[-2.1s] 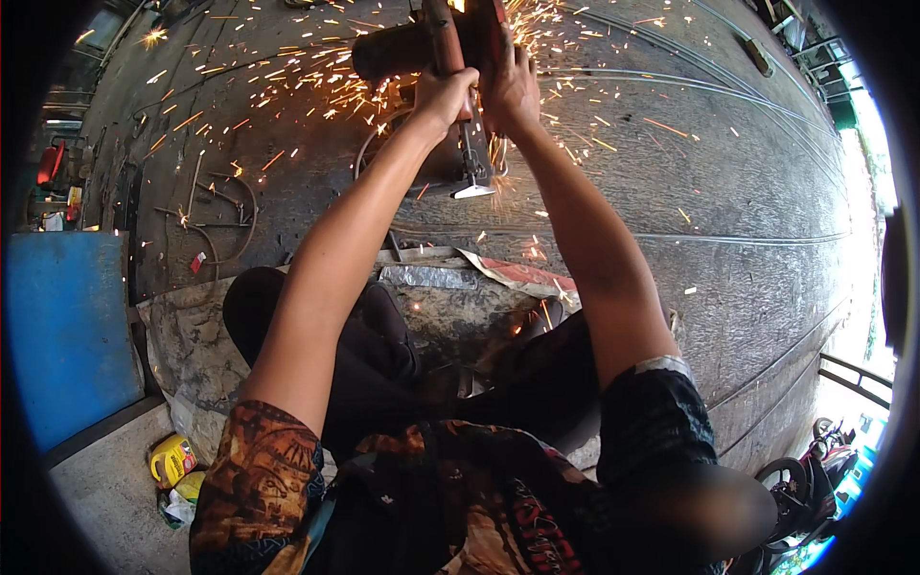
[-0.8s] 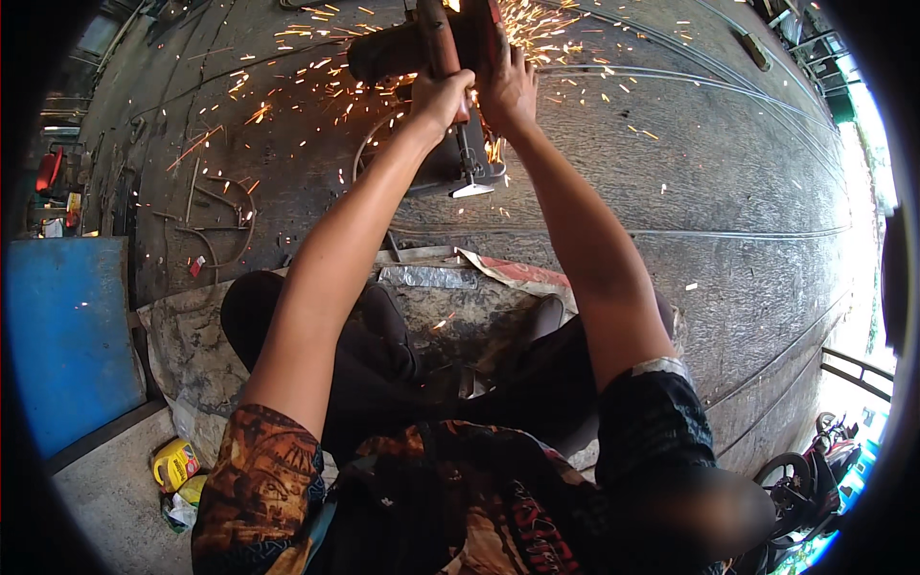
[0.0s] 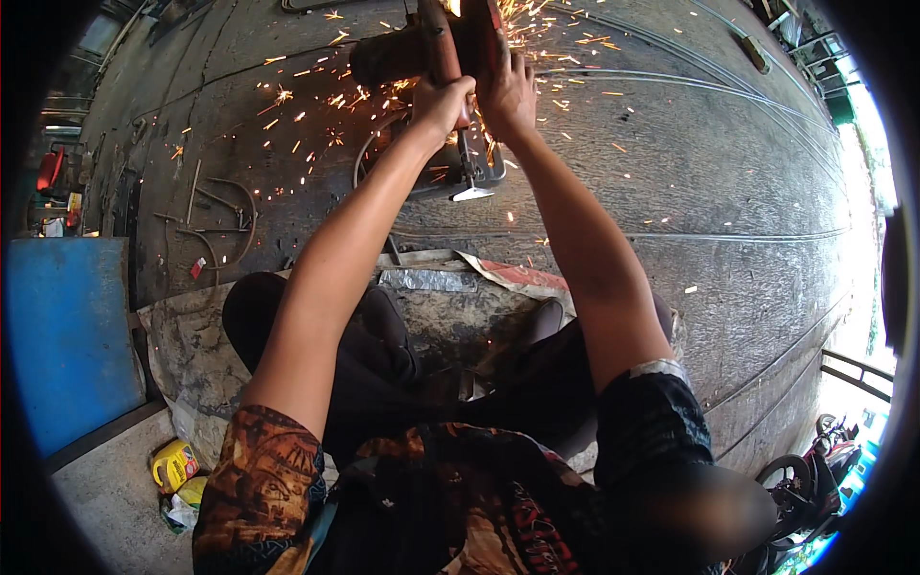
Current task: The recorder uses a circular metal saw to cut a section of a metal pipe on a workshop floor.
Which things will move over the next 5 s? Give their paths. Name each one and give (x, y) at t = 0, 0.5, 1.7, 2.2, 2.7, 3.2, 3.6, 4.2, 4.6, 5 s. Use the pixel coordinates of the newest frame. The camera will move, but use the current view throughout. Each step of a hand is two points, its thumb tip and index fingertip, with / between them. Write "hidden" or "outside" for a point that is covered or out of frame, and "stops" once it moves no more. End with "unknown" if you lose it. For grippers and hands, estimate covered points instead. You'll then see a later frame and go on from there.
red circular chop saw: (448, 63) (447, 64) (450, 65) (450, 67) (450, 72) (448, 66) (433, 35) (437, 19) stops
left hand: (474, 82)/(465, 83) (472, 82)/(463, 84) (476, 84)/(464, 84) (475, 85)/(468, 87) (476, 98)/(466, 91) (475, 84)/(468, 85) outside outside outside outside
right hand: (481, 77)/(503, 31) (479, 79)/(503, 33) (481, 79)/(504, 35) (481, 77)/(504, 36) (480, 87)/(503, 45) (483, 76)/(502, 32) outside outside stops

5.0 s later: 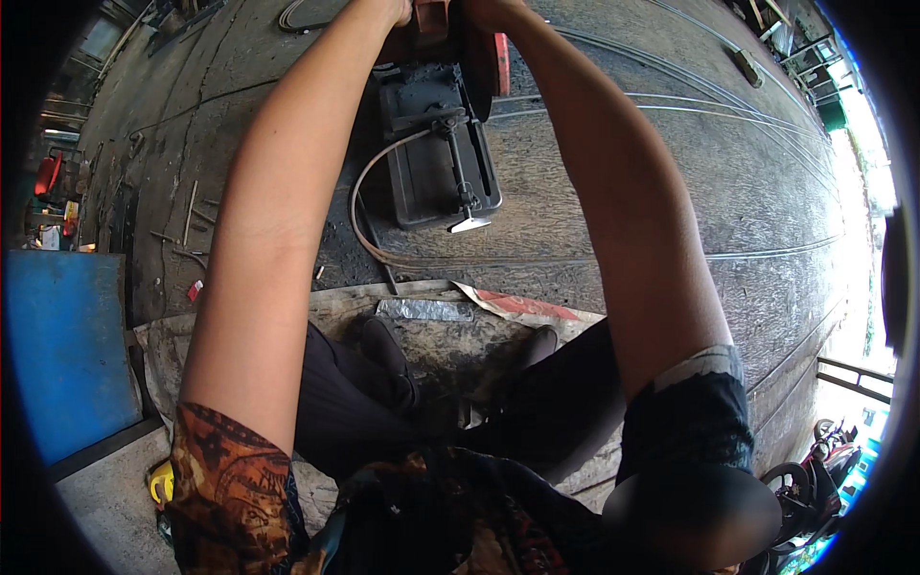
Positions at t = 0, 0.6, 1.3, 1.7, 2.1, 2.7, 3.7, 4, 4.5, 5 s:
red circular chop saw: (437, 49) (439, 50) (426, 56) (489, 39) (435, 46) (436, 46) (438, 58) stops
pair of straight metal rods: (661, 102) (661, 102) (661, 102) (661, 102) (661, 102) (661, 102) (674, 91) (664, 89) (657, 92) (696, 130)
left hand: outside outside/(414, 1) outside outside outside outside (556, 133)/(548, 112) (548, 137)/(537, 113) (550, 139)/(542, 113) (573, 152)/(565, 127)
right hand: (469, 6)/outside (467, 11)/outside (447, 15)/outside outside (546, 88)/(548, 83) (533, 118)/(532, 106) (540, 123)/(534, 94) (537, 105)/(531, 98) (544, 111)/(546, 112) (599, 115)/(599, 97)

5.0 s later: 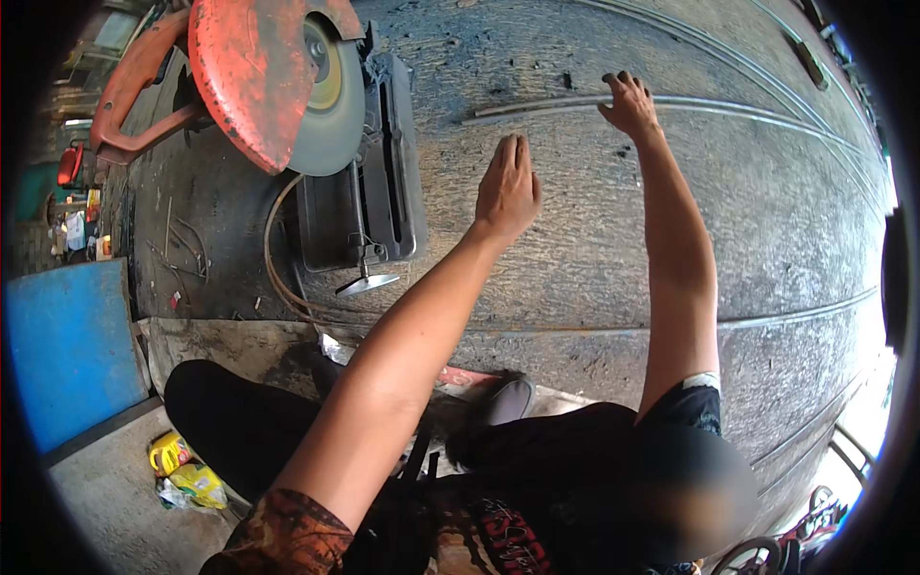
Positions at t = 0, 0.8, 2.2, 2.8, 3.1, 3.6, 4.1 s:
metal vise crank handle: (368, 285) (368, 285) (398, 268) (395, 253) (388, 261) (391, 257) (395, 264)
left hand: (533, 171)/(521, 133) (476, 248)/(471, 203) (309, 261)/(298, 219) (300, 273)/(289, 235) (237, 237)/(220, 204) (224, 193)/(181, 150) (309, 250)/(295, 210)
right hand: (603, 104)/(603, 77) (580, 174)/(591, 150) (396, 247)/(403, 244) (420, 242)/(417, 249) (407, 243)/(417, 248) (403, 240)/(428, 238) (393, 253)/(407, 242)

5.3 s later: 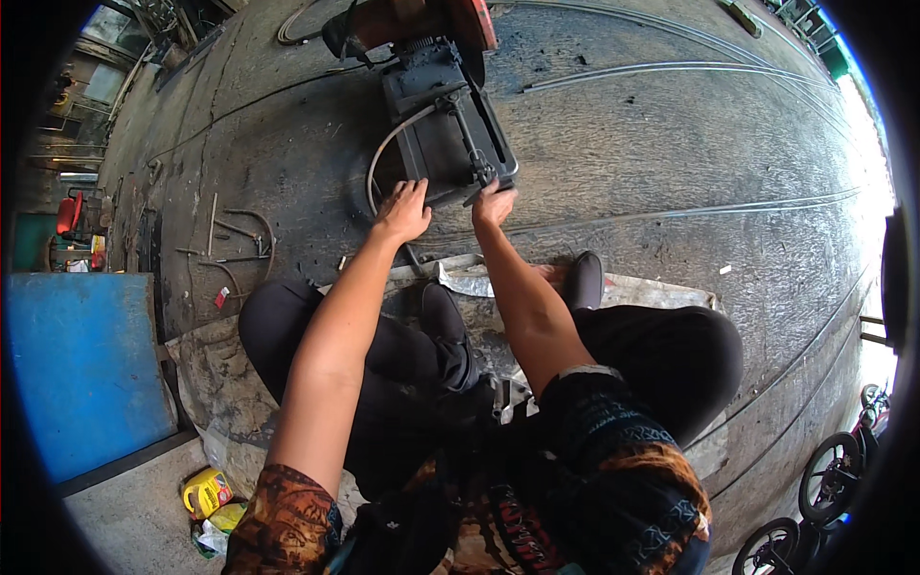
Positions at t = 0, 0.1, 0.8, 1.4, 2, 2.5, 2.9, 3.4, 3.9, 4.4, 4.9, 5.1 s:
pair of long hooked metal rods: (553, 224) (553, 224) (553, 224) (553, 224) (553, 224) (553, 224) (558, 228) (554, 228) (553, 226) (540, 226) (499, 227) (494, 230)
left hand: (427, 210)/(423, 178) (429, 210)/(426, 180) (424, 219)/(422, 191) (422, 222)/(419, 193) (418, 229)/(415, 201) (413, 232)/(408, 208) (426, 250)/(422, 224) (438, 263)/(436, 233) (435, 249)/(433, 236) (417, 242)/(409, 235) (374, 250)/(356, 236) (376, 256)/(355, 238)
right hand: (494, 178)/(504, 188) (494, 177)/(505, 184) (486, 199)/(508, 179) (480, 200)/(488, 193) (467, 214)/(482, 193) (498, 236)/(500, 220) (534, 239)/(527, 227) (529, 240)/(528, 234) (529, 226)/(535, 227) (513, 217)/(522, 218) (467, 221)/(478, 220) (466, 224)/(477, 223)

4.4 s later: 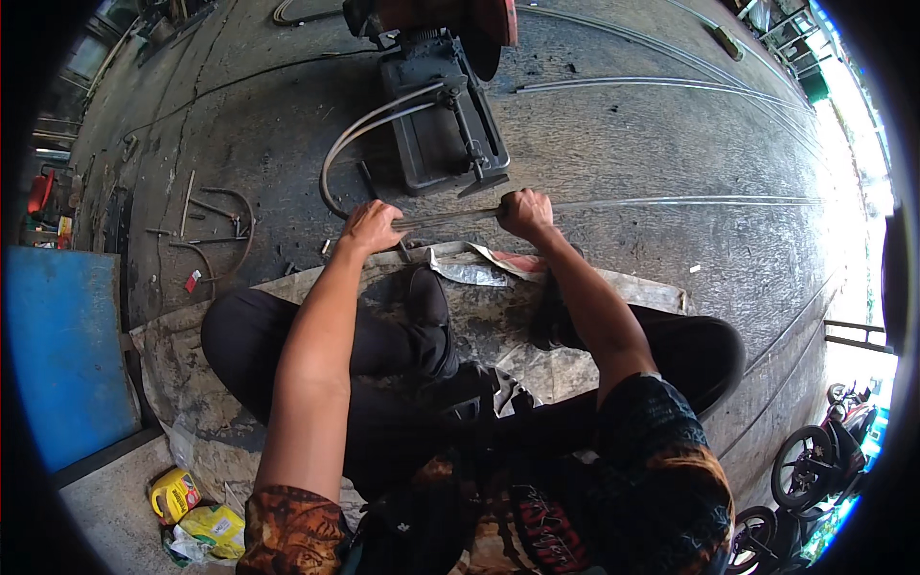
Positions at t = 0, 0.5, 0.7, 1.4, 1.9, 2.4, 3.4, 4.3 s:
pair of long hooked metal rods: (543, 208) (515, 204) (508, 207) (531, 209) (512, 230) (482, 189) (511, 160) (516, 132)
left hand: (407, 226)/(399, 220) (364, 232)/(344, 218) (365, 239)/(343, 221) (334, 236)/(323, 225) (304, 256)/(295, 246) (305, 213)/(296, 202) (295, 185)/(284, 176) (294, 169)/(284, 159)
right hand: (501, 207)/(508, 209) (458, 208)/(468, 207) (456, 211)/(466, 211) (454, 204)/(463, 204) (423, 231)/(431, 224) (418, 190)/(428, 184) (539, 142)/(551, 145) (515, 76)/(528, 54)

